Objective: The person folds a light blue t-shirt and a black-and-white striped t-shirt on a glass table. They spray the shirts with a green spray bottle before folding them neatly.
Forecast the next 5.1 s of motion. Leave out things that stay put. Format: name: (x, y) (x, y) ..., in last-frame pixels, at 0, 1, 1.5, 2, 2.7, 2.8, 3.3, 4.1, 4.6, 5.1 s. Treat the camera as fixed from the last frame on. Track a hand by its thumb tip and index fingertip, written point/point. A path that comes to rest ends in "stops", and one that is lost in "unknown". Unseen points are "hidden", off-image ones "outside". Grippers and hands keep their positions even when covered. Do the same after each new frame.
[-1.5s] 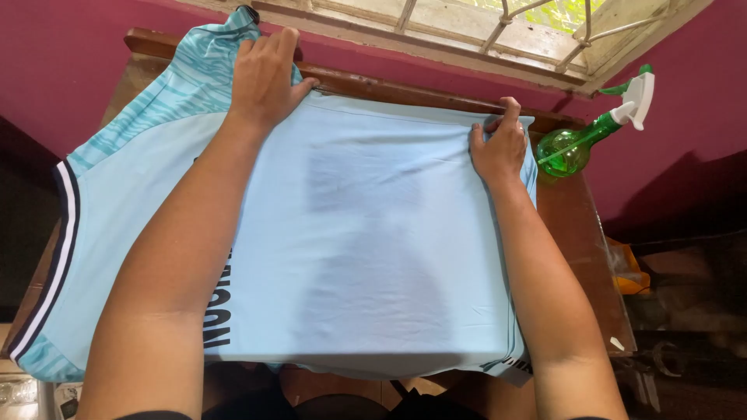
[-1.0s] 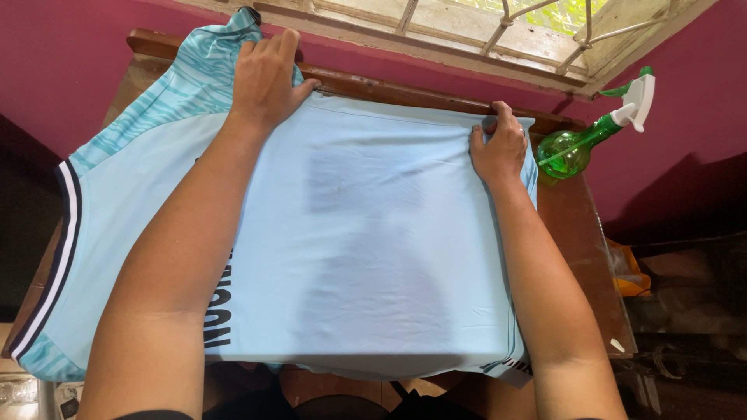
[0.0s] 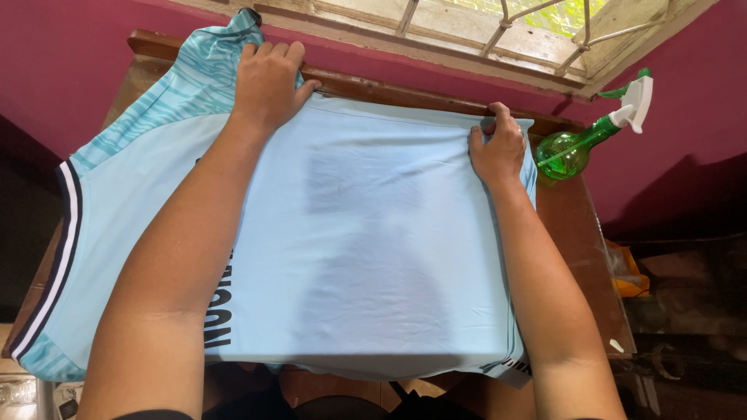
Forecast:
right hand: (477, 130)/(490, 107) (481, 124)/(507, 95) (476, 130)/(491, 107) (476, 129)/(489, 107) (476, 128)/(495, 103) (478, 128)/(503, 97) (480, 123)/(512, 93) (477, 130)/(487, 109) (476, 129)/(491, 102) (476, 128)/(503, 96)

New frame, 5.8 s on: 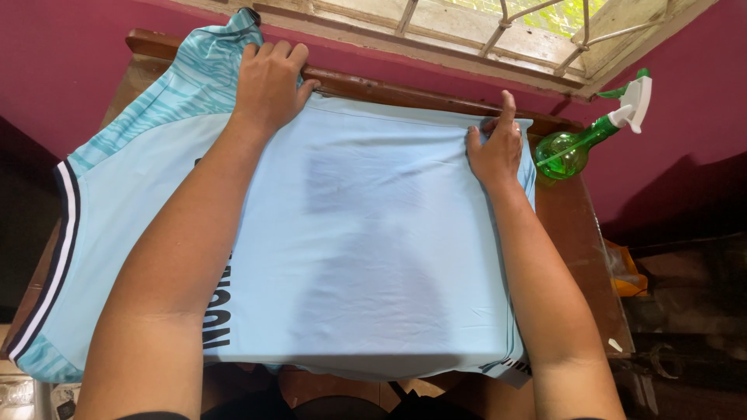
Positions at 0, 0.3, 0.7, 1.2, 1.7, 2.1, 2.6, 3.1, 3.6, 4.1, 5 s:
right hand: (475, 129)/(506, 91) (473, 129)/(486, 104) (474, 131)/(488, 106) (474, 129)/(502, 93) (474, 130)/(487, 103) (475, 129)/(486, 106) (475, 128)/(501, 93) (474, 130)/(484, 108) (474, 127)/(505, 88) (473, 129)/(494, 94) (471, 129)/(485, 103)

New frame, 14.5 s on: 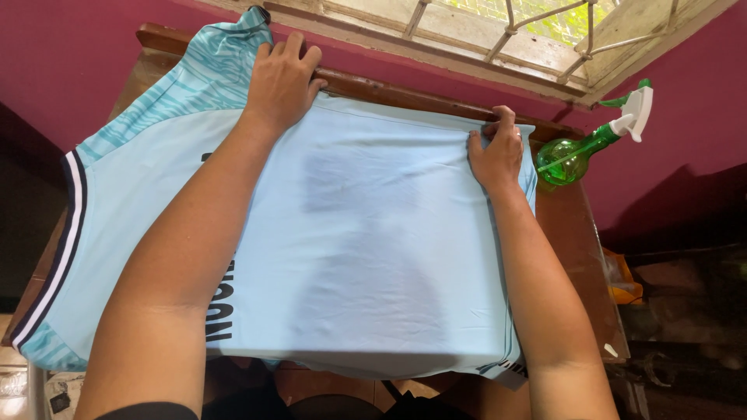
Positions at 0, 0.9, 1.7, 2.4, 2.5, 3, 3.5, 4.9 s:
right hand: (475, 134)/(493, 112) (476, 134)/(486, 116) (477, 134)/(486, 115) (477, 134)/(486, 118) (476, 133)/(486, 116) (476, 133)/(486, 117) (475, 133)/(487, 116) (476, 133)/(480, 129)

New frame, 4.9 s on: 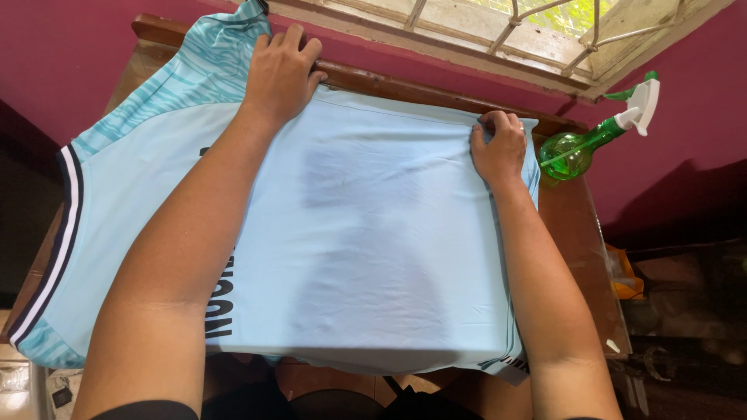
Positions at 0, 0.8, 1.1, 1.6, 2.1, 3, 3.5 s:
light blue t-shirt: (319, 213) (319, 213) (319, 213) (319, 213) (319, 213) (328, 226) (334, 225)
left hand: (323, 73)/(311, 57) (323, 74)/(311, 56) (323, 73)/(310, 57) (323, 73)/(311, 56) (325, 74)/(311, 56) (204, 38)/(211, 35) (169, 81)/(158, 63)
right hand: (479, 127)/(482, 123) (479, 127)/(479, 125) (478, 128)/(478, 126) (482, 129)/(477, 122) (481, 129)/(478, 124) (506, 134)/(516, 138) (569, 100)/(584, 84)

